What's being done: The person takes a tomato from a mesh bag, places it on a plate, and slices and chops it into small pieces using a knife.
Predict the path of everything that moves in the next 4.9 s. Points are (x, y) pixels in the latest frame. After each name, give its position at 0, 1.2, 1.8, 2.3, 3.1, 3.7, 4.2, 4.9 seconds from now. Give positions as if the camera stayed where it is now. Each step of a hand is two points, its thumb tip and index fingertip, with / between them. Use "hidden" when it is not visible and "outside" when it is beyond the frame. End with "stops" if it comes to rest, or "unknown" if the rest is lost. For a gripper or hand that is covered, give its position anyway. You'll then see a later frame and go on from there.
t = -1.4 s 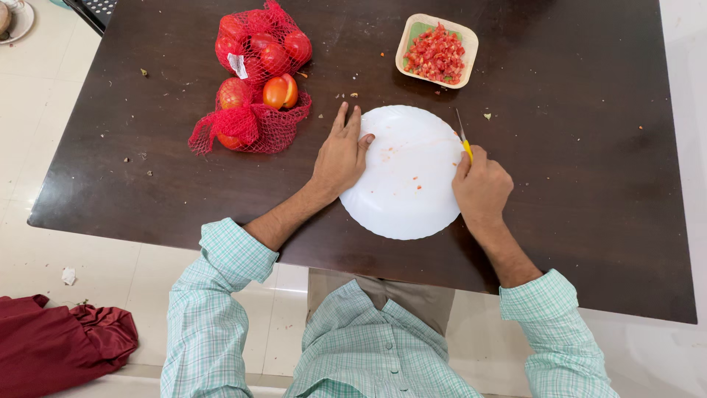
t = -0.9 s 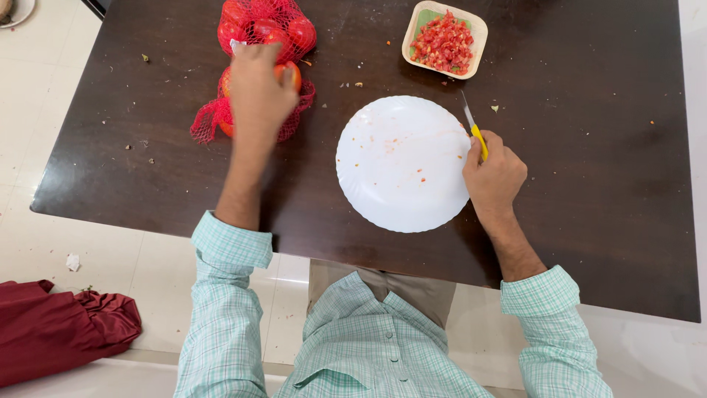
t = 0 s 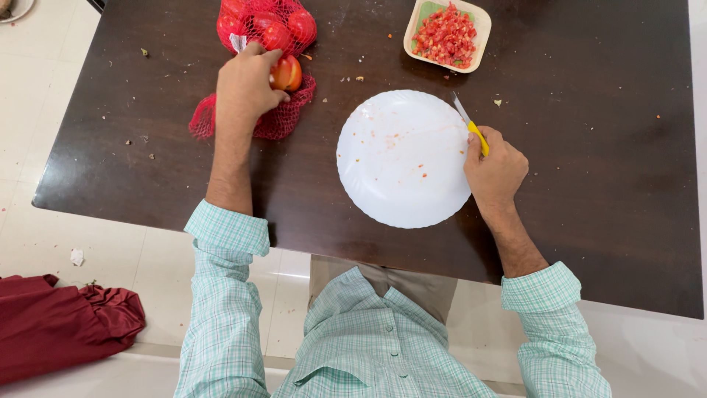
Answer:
yellow-handled knife: (471, 125) (478, 120) (469, 129) (430, 144) (416, 149) (420, 153) (417, 148) (413, 142)
tomato half: (283, 74) (356, 80) (408, 143) (402, 141) (397, 132) (399, 142) stops
left hand: (287, 100)/(279, 52) (342, 95)/(353, 67) (411, 167)/(418, 136) (397, 159)/(408, 125) (394, 150)/(400, 116) (399, 157)/(405, 123) stops
right hand: (473, 134)/(480, 132) (483, 129)/(487, 119) (475, 140)/(481, 123) (439, 168)/(438, 139) (421, 191)/(423, 154) (428, 184)/(426, 151) (419, 177)/(422, 144) (416, 186)/(421, 141)

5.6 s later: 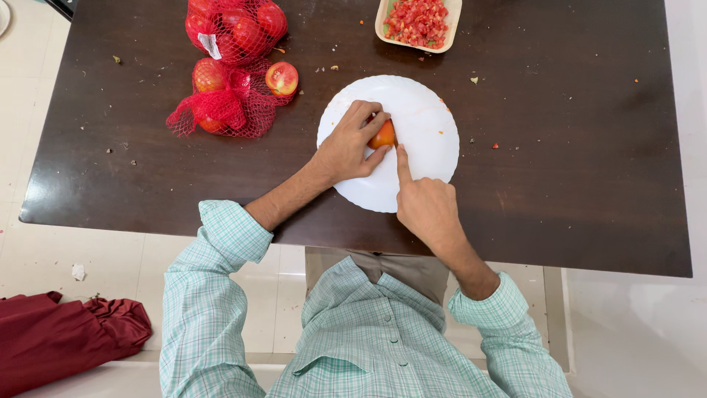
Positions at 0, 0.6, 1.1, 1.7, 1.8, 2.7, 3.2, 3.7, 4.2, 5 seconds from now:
yellow-handled knife: (398, 147) (402, 173) (396, 144) (393, 130) (392, 128) (397, 182) (397, 145) (393, 143) (390, 133) (392, 148)
right hand: (404, 192)/(405, 146) (409, 223)/(411, 177) (400, 190)/(403, 145) (398, 170)/(398, 129) (397, 167)/(396, 125) (406, 234)/(404, 187) (400, 181)/(403, 146) (396, 180)/(400, 145) (393, 168)/(394, 137) (401, 189)/(396, 149)

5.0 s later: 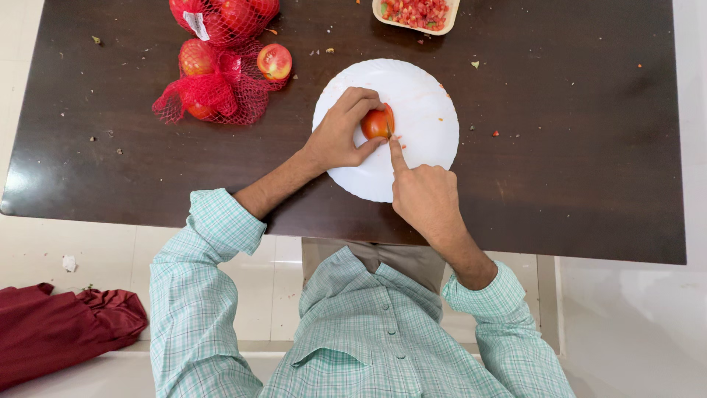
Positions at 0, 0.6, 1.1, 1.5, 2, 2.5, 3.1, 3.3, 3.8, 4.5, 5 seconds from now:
yellow-handled knife: (392, 138) (390, 155) (399, 146) (394, 138) (393, 136) (394, 136) (393, 131) (392, 126) (391, 146) (393, 136) (387, 119)
left hand: (380, 143)/(381, 108) (376, 134)/(378, 104) (374, 136)/(377, 104) (375, 136)/(374, 109) (376, 138)/(376, 109) (365, 134)/(366, 127) (377, 134)/(379, 109) stops
right hand: (401, 180)/(396, 139) (400, 209)/(398, 161) (405, 191)/(407, 153) (399, 177)/(401, 140) (398, 175)/(400, 140) (397, 176)/(400, 139) (397, 175)/(398, 136) (395, 170)/(396, 130) (395, 194)/(398, 149) (399, 177)/(400, 139) (394, 166)/(392, 123)

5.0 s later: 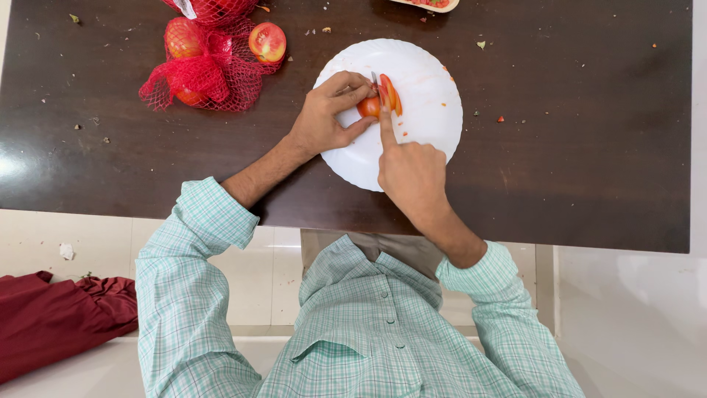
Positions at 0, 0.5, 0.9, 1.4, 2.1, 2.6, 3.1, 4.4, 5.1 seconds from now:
yellow-handled knife: (382, 105) (387, 136) (396, 158) (386, 120) (384, 121) (376, 102) (382, 141) (384, 128) (377, 120)
right hand: (390, 154)/(387, 109) (395, 185)/(396, 139) (403, 199)/(402, 159) (390, 162)/(391, 123) (390, 162)/(390, 124) (386, 150)/(382, 105) (390, 191)/(389, 144) (393, 170)/(390, 132) (385, 163)/(383, 125)

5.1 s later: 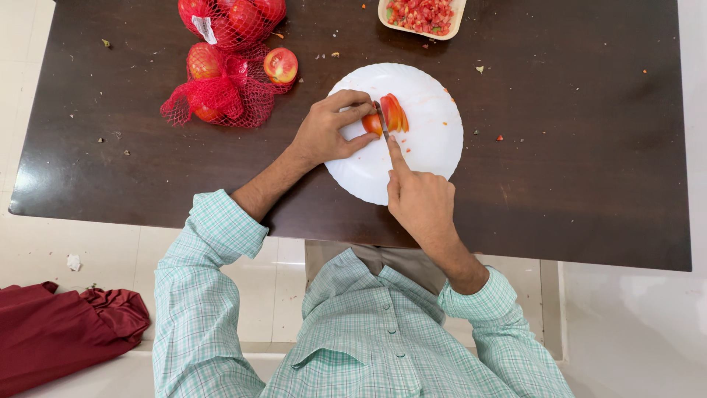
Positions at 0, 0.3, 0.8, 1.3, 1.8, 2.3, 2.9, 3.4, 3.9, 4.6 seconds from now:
yellow-handled knife: (387, 135) (386, 133) (385, 126) (381, 110) (395, 166) (397, 151) (385, 139) (382, 123) (385, 125) (394, 170)
right hand: (394, 176)/(392, 139) (393, 174)/(391, 138) (391, 168)/(389, 131) (387, 153)/(386, 114) (403, 206)/(401, 168) (401, 188)/(402, 150) (390, 179)/(391, 143) (390, 163)/(387, 127) (388, 167)/(390, 130) (404, 214)/(402, 174)

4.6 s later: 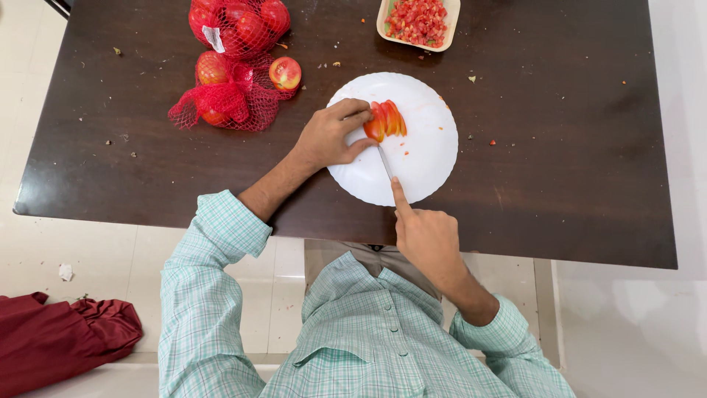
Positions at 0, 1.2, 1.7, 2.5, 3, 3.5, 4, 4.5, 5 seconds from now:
yellow-handled knife: (390, 175) (384, 148) (370, 128) (393, 166) (372, 143) (370, 141) (371, 136) (372, 130) (376, 138)
right hand: (400, 217)/(397, 179) (390, 180)/(389, 145) (377, 164)/(376, 129) (402, 202)/(398, 165) (381, 181)/(379, 147) (380, 180)/(376, 143) (381, 173)/(378, 138) (378, 170)/(376, 131) (382, 180)/(380, 140)

